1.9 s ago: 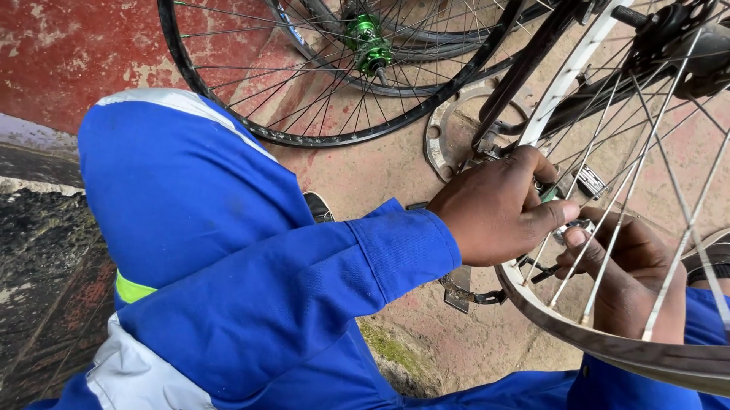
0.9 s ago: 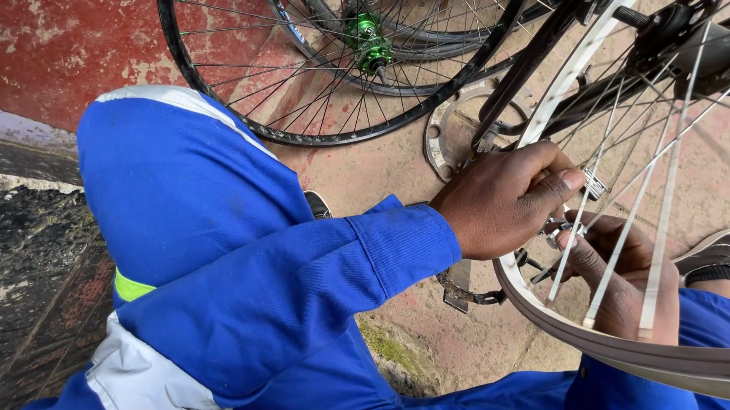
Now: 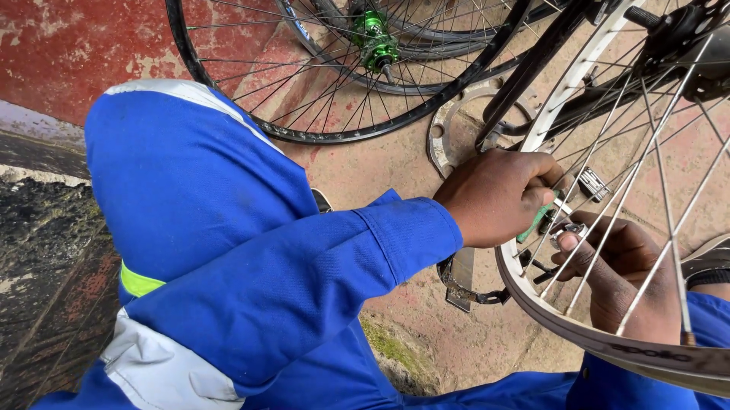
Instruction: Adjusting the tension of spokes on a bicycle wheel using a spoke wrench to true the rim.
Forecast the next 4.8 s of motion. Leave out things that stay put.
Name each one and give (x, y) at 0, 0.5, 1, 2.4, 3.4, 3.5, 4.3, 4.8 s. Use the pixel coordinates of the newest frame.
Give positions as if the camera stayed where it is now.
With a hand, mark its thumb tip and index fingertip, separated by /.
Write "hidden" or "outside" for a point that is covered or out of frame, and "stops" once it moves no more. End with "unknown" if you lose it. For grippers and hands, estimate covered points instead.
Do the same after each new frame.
left hand: (541, 196)/(553, 189) (559, 205)/(561, 206) (555, 203)/(554, 204) (569, 212)/(570, 214) (571, 212)/(575, 216) (574, 214)/(580, 218) (573, 216)/(580, 222) (592, 213)/(568, 226)
right hand: (567, 245)/(579, 224) (561, 248)/(576, 225) (566, 248)/(577, 224) (537, 248)/(546, 241) (565, 286)/(570, 277) (567, 274)/(570, 266) (540, 253)/(533, 253) (547, 262)/(546, 248)

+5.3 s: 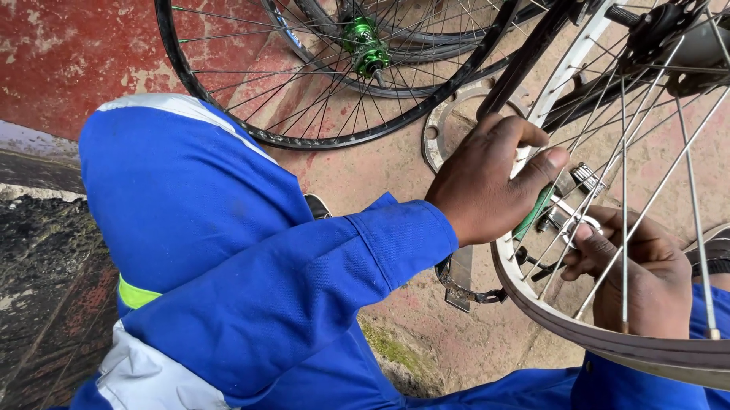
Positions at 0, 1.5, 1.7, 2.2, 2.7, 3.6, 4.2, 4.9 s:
round metal spoke wrench: (577, 230) (556, 231) (558, 234) hidden hidden (541, 230) (536, 239) (533, 248)
left hand: (555, 157)/(536, 145) (552, 201)/(558, 187) (564, 206)/(568, 187) (576, 215)/(581, 195) (573, 214)/(578, 191) (539, 208)/(543, 183) (544, 217)/(550, 200) (539, 213)/(548, 200)
right hand: (589, 230)/(595, 210) (576, 238)/(577, 220) (567, 239)/(569, 220) (567, 241)/(567, 224) (563, 243)/(560, 226) (539, 241)/(548, 224) (545, 251)/(553, 225) (556, 246)/(541, 218)

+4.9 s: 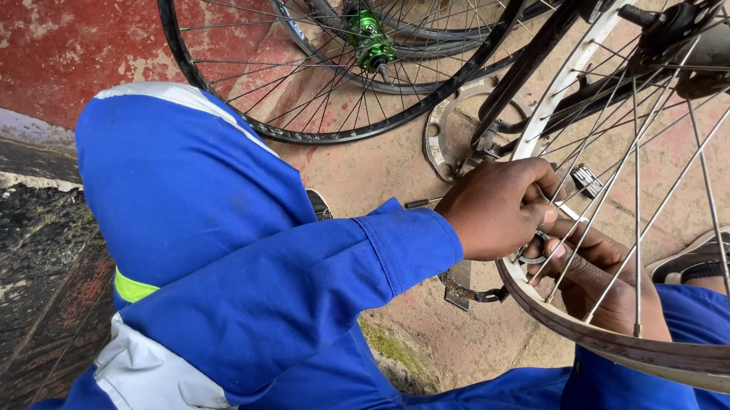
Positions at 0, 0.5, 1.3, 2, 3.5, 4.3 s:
left hand: (543, 214)/(551, 201) (546, 216)/(553, 206) (544, 218)/(557, 205) (544, 215)/(550, 204) (547, 221)/(558, 208) (554, 224)/(554, 201)
right hand: (557, 247)/(543, 218) (564, 259)/(541, 234) (555, 256)/(536, 239) (542, 273)/(542, 242) (533, 250)/(542, 226) (550, 256)/(559, 217)

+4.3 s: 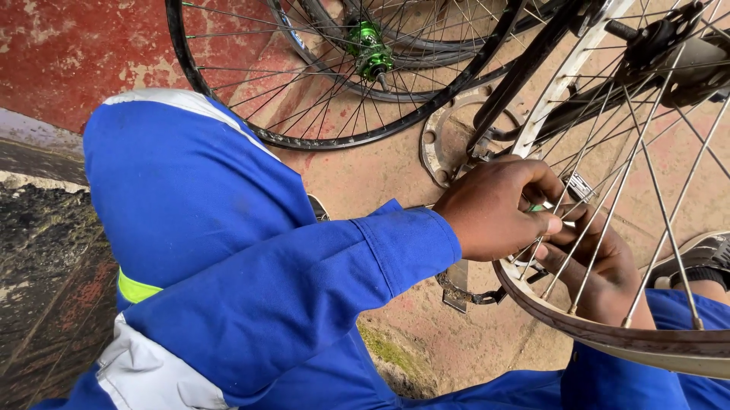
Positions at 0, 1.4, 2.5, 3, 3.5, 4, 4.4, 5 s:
left hand: (549, 223)/(549, 202) (525, 206)/(539, 166) (598, 171)/(559, 191) (570, 178)/(536, 148) (591, 190)/(588, 208) (572, 183)/(555, 146) (598, 176)/(598, 172) (582, 167)/(571, 170)
right hand: (546, 256)/(554, 218) (569, 229)/(574, 223) (585, 228)/(585, 226) (584, 233)/(585, 225) (578, 229)/(579, 229) (576, 231)/(576, 224) (577, 236)/(583, 228) (579, 231)/(583, 228)

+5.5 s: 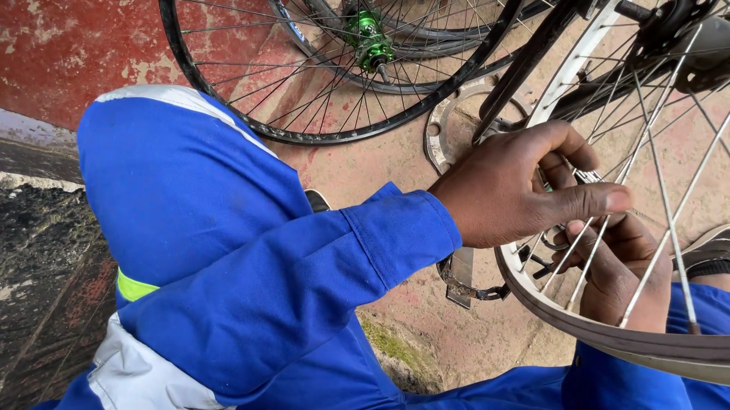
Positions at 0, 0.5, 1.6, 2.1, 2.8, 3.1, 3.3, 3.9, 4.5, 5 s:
round metal spoke wrench: (561, 237) (559, 236) (542, 261) (545, 277) (552, 278) (565, 272) (567, 271) (564, 267) (554, 248) hidden
left hand: (610, 205)/(585, 168) (527, 188)/(536, 167) (471, 221)/(464, 215) (489, 208)/(503, 199) (557, 211)/(545, 187) (536, 196)/(541, 170) (530, 196)/(536, 167) (552, 174)/(541, 162) (568, 188)/(562, 167) (569, 217)/(560, 205)
right hand: (577, 227)/(580, 222) (584, 230)/(588, 224) (544, 242)/(540, 224) (550, 255)/(537, 243) (561, 260)/(551, 239) (569, 242)/(565, 242) (568, 242)/(567, 240) (573, 239)/(567, 239) (571, 243)/(569, 226) (557, 249)/(554, 230)

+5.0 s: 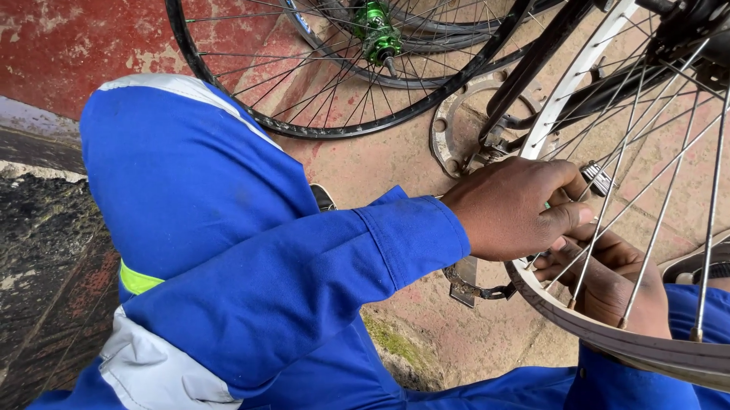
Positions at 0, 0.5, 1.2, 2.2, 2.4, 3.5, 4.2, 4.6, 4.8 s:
silver-rimmed bicycle wheel: (639, 180) (637, 180) (642, 182) (642, 181) (643, 180) (650, 182) (650, 183) (654, 176) (660, 175)
round metal spoke wrench: hidden hidden (568, 231) (569, 232) (568, 234) (548, 241) (542, 252) hidden hidden
left hand: (581, 216)/(570, 204) (577, 220)/(570, 202) (548, 201)/(544, 204) (542, 192)/(550, 167) (541, 192)/(545, 167) (566, 206)/(550, 220) (573, 211)/(544, 222) (574, 203)/(541, 220) (572, 202)/(541, 221)
right hand: (563, 248)/(560, 229) (559, 248)/(558, 231) (592, 231)/(596, 218) (587, 230)/(590, 216) (592, 228)/(593, 215) (553, 247)/(563, 223) (560, 249)/(560, 224) (551, 255)/(549, 227) (547, 253)/(545, 220)

